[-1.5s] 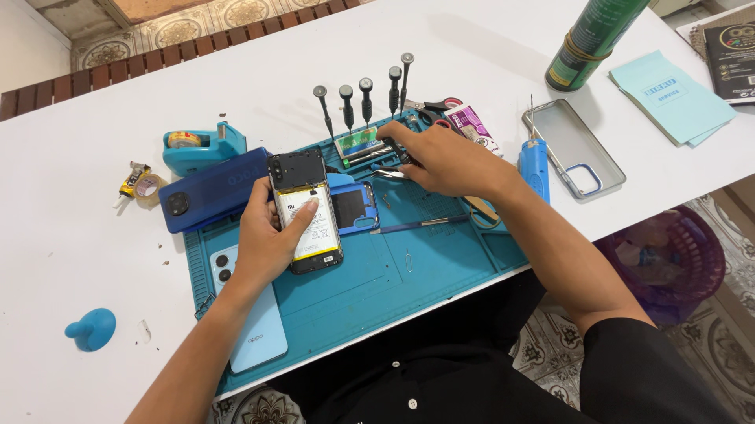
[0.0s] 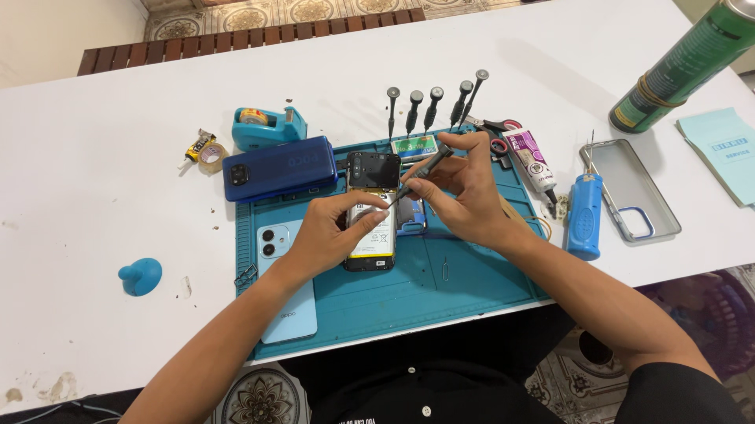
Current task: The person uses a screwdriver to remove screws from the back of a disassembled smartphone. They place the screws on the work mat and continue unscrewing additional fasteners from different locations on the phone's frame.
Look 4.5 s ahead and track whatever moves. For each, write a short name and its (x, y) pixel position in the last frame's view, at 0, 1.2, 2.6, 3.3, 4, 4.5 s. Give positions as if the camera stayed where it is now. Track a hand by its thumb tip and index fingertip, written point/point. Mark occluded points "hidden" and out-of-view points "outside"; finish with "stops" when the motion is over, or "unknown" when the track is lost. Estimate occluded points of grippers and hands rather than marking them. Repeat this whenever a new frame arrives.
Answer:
right hand: (416, 184)/(440, 148) (415, 193)/(438, 150) (410, 196)/(433, 158) stops

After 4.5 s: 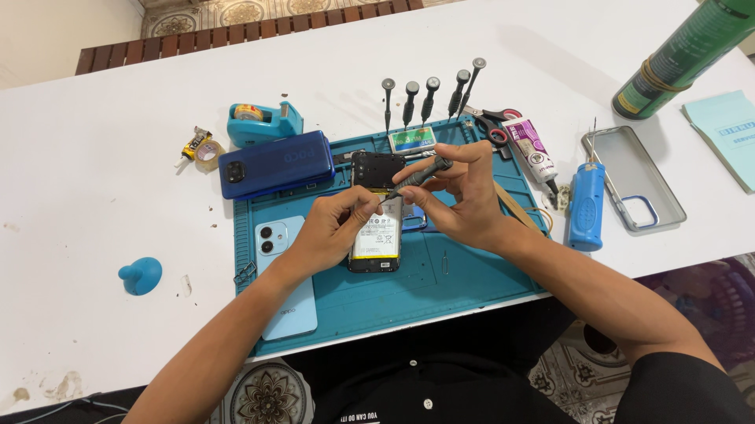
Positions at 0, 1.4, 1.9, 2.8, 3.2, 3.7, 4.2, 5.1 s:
dark gray precision screwdriver: (420, 178) (489, 122) (486, 120) (457, 146) (456, 140) (460, 139) (461, 132) (427, 157)
left hand: (376, 206)/(379, 218) (385, 228)/(359, 149) stops
right hand: (410, 192)/(435, 153) (480, 129)/(523, 113) (474, 125)/(518, 98) (446, 155)/(490, 125) (449, 144)/(492, 119) (450, 144)/(491, 113) (453, 136)/(484, 102) (426, 167)/(445, 145)

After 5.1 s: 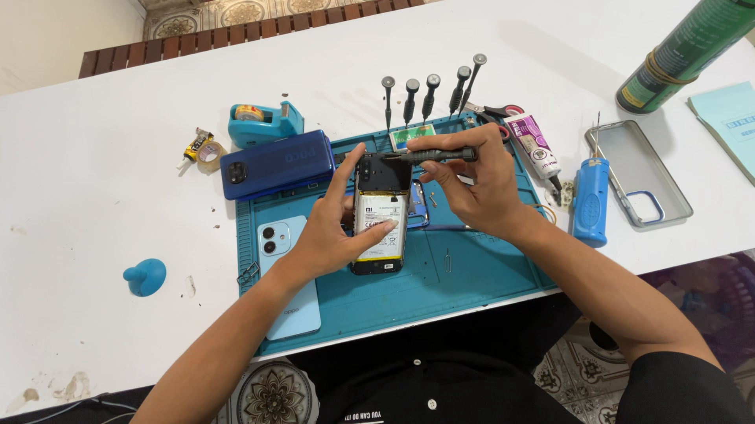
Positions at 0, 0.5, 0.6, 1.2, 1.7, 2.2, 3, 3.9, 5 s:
dark gray precision screwdriver: (429, 155) (422, 167) (422, 163) (424, 160) (422, 165) (413, 164) (416, 168) (424, 169) (421, 172)
left hand: (387, 228)/(357, 146) (385, 231)/(353, 146) (384, 231)/(350, 145) (383, 229)/(345, 147) (382, 229)/(345, 147) (377, 230)/(341, 149) (378, 227)/(347, 149) (379, 233)/(352, 154) (378, 233)/(352, 154)
right hand: (428, 165)/(447, 143) (410, 179)/(422, 157) (413, 176)/(424, 154) (413, 179)/(423, 143) (407, 175)/(421, 158) (407, 183)/(411, 153) (405, 179)/(413, 160) (411, 179)/(427, 158) (407, 180)/(412, 166)

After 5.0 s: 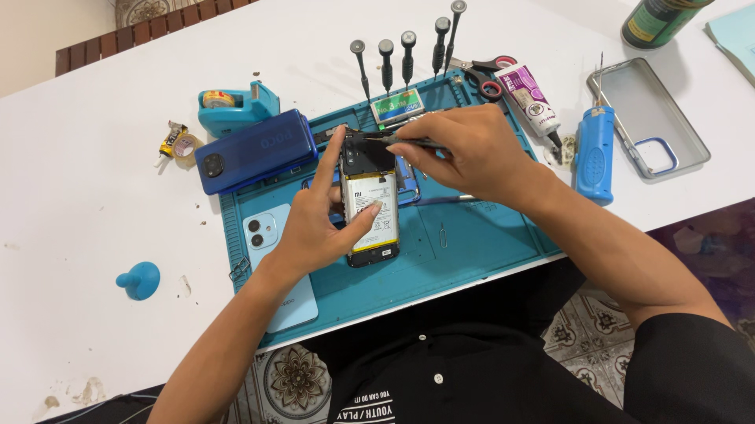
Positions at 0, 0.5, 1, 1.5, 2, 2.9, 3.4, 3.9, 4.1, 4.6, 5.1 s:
opened smartphone with exposed battery: (370, 198) (369, 199) (360, 191) (337, 168) (346, 187) (335, 195) (340, 195) (338, 188) (337, 187) (332, 181) (287, 151)
dark gray precision screwdriver: (410, 141) (403, 140) (392, 140) (402, 152) (409, 155) (387, 145) (395, 141) (407, 128) (413, 135) (415, 137) (387, 163)
left hand: (373, 211)/(335, 129) (373, 212)/(334, 128) (369, 200)/(314, 129) (351, 185)/(324, 131) (358, 236)/(344, 134) (345, 226)/(329, 123) (346, 224)/(338, 121) (339, 213)/(332, 109) (336, 209)/(333, 107) (330, 202)/(330, 105) (256, 134)/(301, 113)
right hand: (397, 152)/(400, 135) (400, 154)/(393, 126) (401, 156)/(393, 134) (405, 166)/(394, 154) (406, 166)/(393, 142) (395, 171)/(393, 107) (408, 153)/(398, 133) (412, 139)/(409, 132) (414, 131)/(413, 130) (422, 110)/(417, 125) (417, 146)/(393, 147)

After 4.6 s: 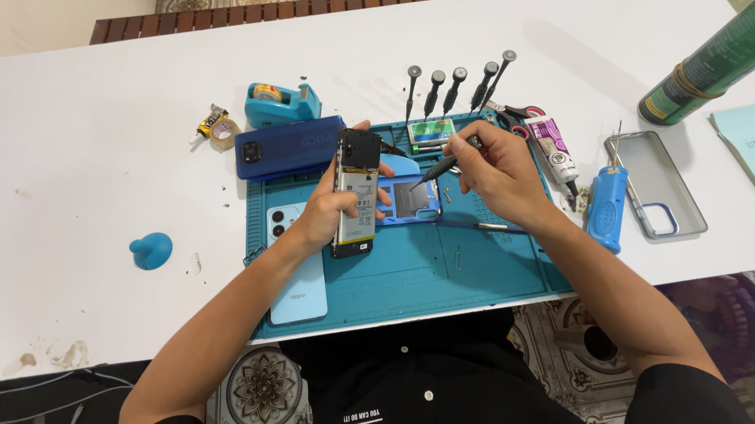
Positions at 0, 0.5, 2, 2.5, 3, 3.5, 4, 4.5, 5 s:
opened smartphone with exposed battery: (355, 193) (316, 157) (353, 154) (343, 152) (356, 158) (350, 151) (355, 157) (372, 149) (364, 146)
dark gray precision screwdriver: (442, 166) (413, 185) (454, 146) (452, 148) (466, 160) (456, 169) (438, 198) (452, 175) (461, 158)
left hand: (350, 212)/(366, 122) (293, 135)/(336, 124) (373, 172)/(347, 135) (373, 169)/(342, 137) (380, 178)/(356, 139) (389, 185)/(341, 132) (398, 197)/(339, 133) (397, 198)/(328, 123) (392, 194)/(339, 114)
right hand: (455, 142)/(446, 156) (445, 174)/(422, 172) (495, 135)/(473, 134) (494, 136)/(470, 136) (508, 146)/(473, 149) (432, 178)/(433, 168) (412, 210)/(437, 222) (428, 184)/(440, 200) (439, 159)/(451, 172)

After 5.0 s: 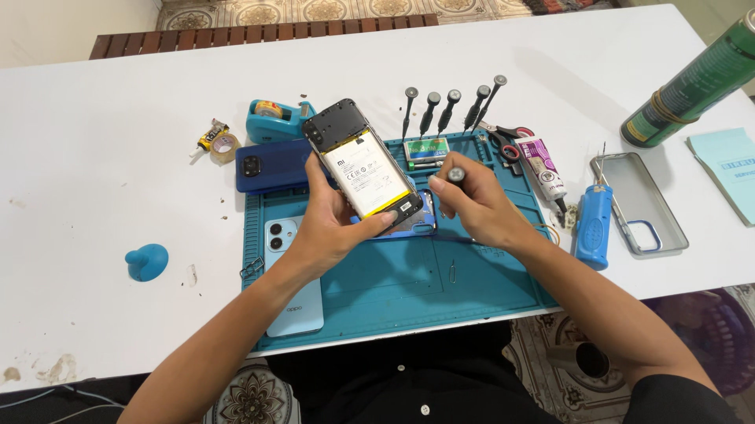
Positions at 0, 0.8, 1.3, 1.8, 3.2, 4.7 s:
opened smartphone with exposed battery: (361, 166) (349, 169) (349, 169) (348, 170) (372, 179) (362, 176)
dark gray precision screwdriver: (455, 179) (451, 179) (446, 188) (444, 190) (434, 188) (438, 206)
left hand: (388, 213)/(337, 135) (379, 196)/(343, 153) (384, 200)/(342, 152) (383, 201)/(338, 150) (377, 190)/(385, 209) (375, 185)/(378, 157)
right hand: (434, 180)/(445, 193) (466, 161)/(453, 166) (467, 176)/(451, 175) (463, 179)/(447, 177) (453, 185)/(440, 178) (441, 199)/(443, 192)

